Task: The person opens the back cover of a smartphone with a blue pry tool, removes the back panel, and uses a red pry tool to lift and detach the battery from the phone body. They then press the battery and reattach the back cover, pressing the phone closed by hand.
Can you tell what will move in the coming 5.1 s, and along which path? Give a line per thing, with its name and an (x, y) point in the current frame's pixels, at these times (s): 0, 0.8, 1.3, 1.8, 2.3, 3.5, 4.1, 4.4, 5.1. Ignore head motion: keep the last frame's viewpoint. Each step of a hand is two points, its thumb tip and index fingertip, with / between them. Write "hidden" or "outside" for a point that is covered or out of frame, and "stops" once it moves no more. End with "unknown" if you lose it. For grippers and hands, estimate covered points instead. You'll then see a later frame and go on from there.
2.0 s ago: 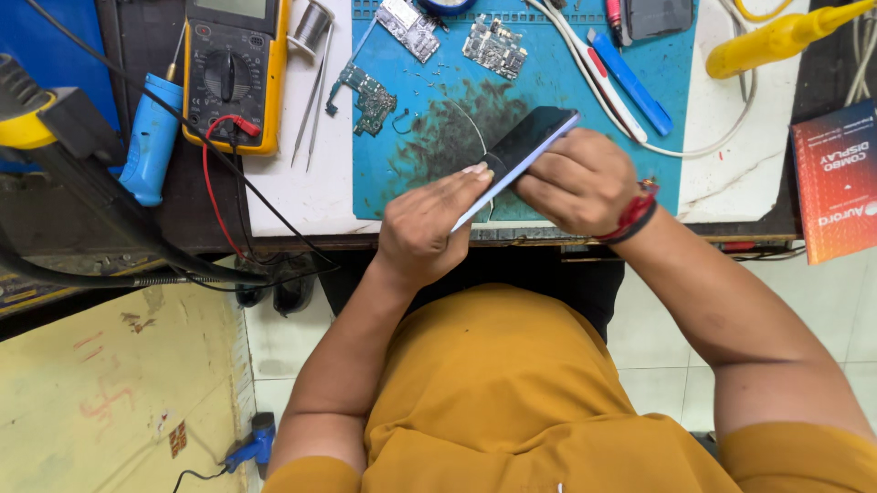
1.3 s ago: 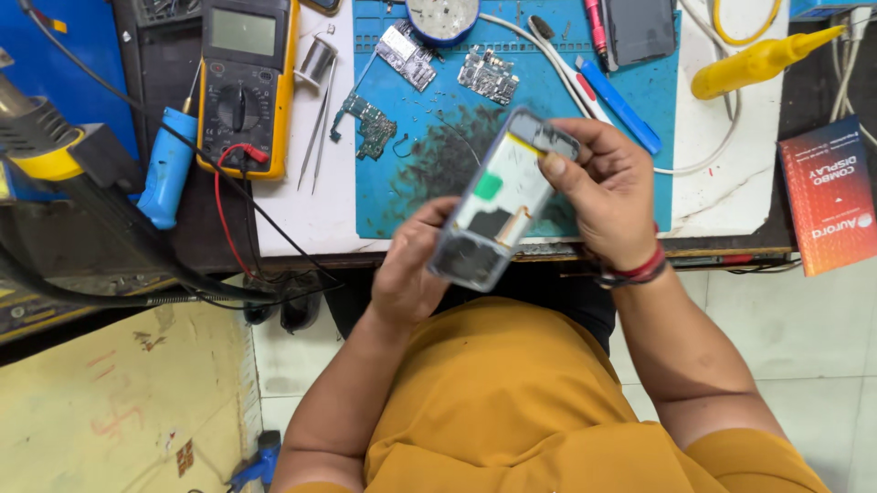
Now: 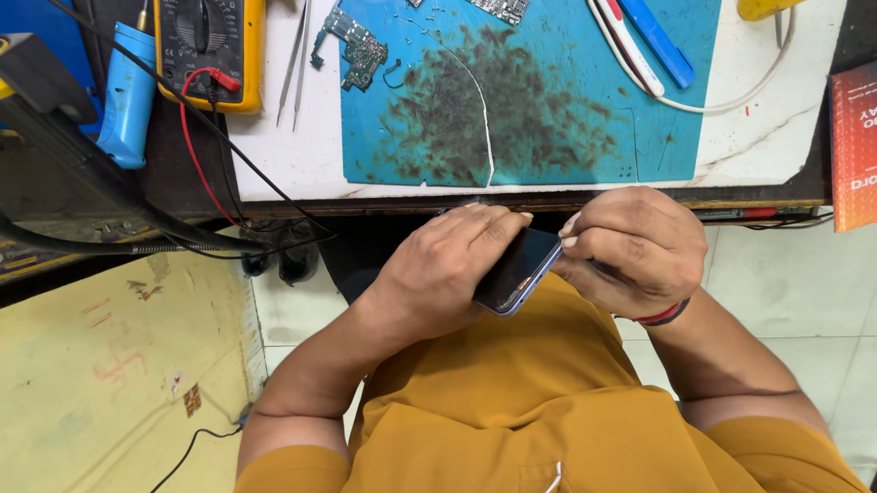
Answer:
smartphone with exposed back: (513, 268) (498, 279) (498, 293) (504, 233) (493, 204) (542, 197) (532, 207) (526, 211) (539, 212)
blue utility knife (pry tool): (654, 33) (654, 33) (654, 33) (654, 33) (678, 28) (724, 74) (712, 110) (685, 154) (713, 143)
left hand: (504, 276)/(521, 217) (469, 303)/(487, 242) (470, 316)/(485, 271) (507, 254)/(503, 205) (502, 164)/(516, 149) (511, 142)/(587, 210) (503, 144)/(581, 212) (503, 147)/(579, 205) (525, 164)/(562, 184)
right hand: (546, 251)/(575, 239) (518, 283)/(537, 271) (511, 303)/(526, 295) (563, 239)/(573, 227) (667, 58)/(674, 43) (658, 116)/(631, 101) (621, 149)/(609, 130) (591, 170)/(594, 146) (613, 160)/(610, 147)

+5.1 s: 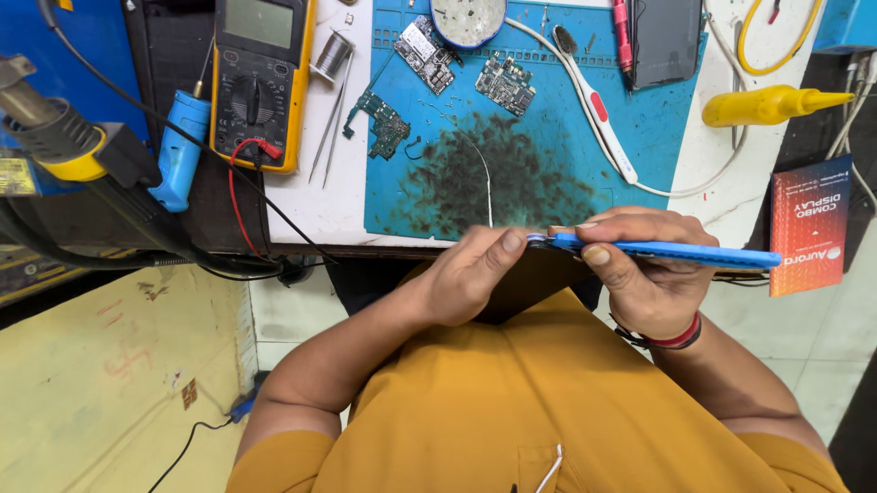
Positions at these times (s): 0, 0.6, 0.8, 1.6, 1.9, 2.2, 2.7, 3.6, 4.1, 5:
smartphone with exposed back: (528, 277) (518, 230) (495, 244) (489, 257) (499, 248) (505, 252) (506, 250) (519, 262) stops
blue utility knife (pry tool): (665, 251) (669, 128) (631, 62) (624, 73) stops
left hand: (519, 244)/(549, 249) (556, 259)/(499, 174) (519, 243)/(505, 169) (497, 281)/(540, 211) (504, 288)/(535, 206) (506, 294)/(540, 217) (517, 279)/(552, 218) (530, 283)/(567, 234) (530, 285)/(566, 236) (542, 274)/(568, 228)
right hand: (591, 240)/(589, 229) (623, 127)/(599, 124) (627, 80)/(579, 87) (527, 238)/(558, 205) (531, 238)/(560, 205) (535, 252)/(567, 218) (539, 255)/(569, 214) (552, 263)/(579, 233) (554, 268)/(580, 237) (562, 260)/(582, 230)

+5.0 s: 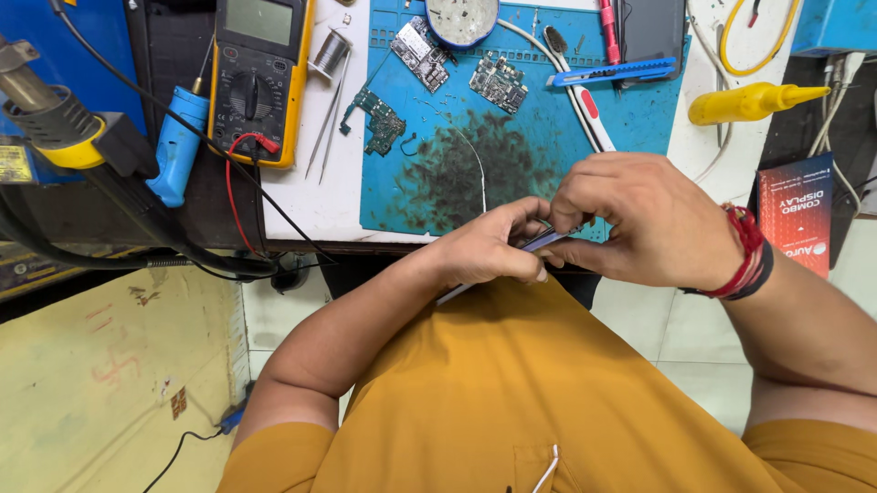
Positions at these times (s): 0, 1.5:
smartphone with exposed back: (510, 262) (513, 244)
left hand: (537, 271)/(562, 227) (477, 139)/(556, 197)
right hand: (557, 254)/(576, 223) (488, 275)/(487, 261)

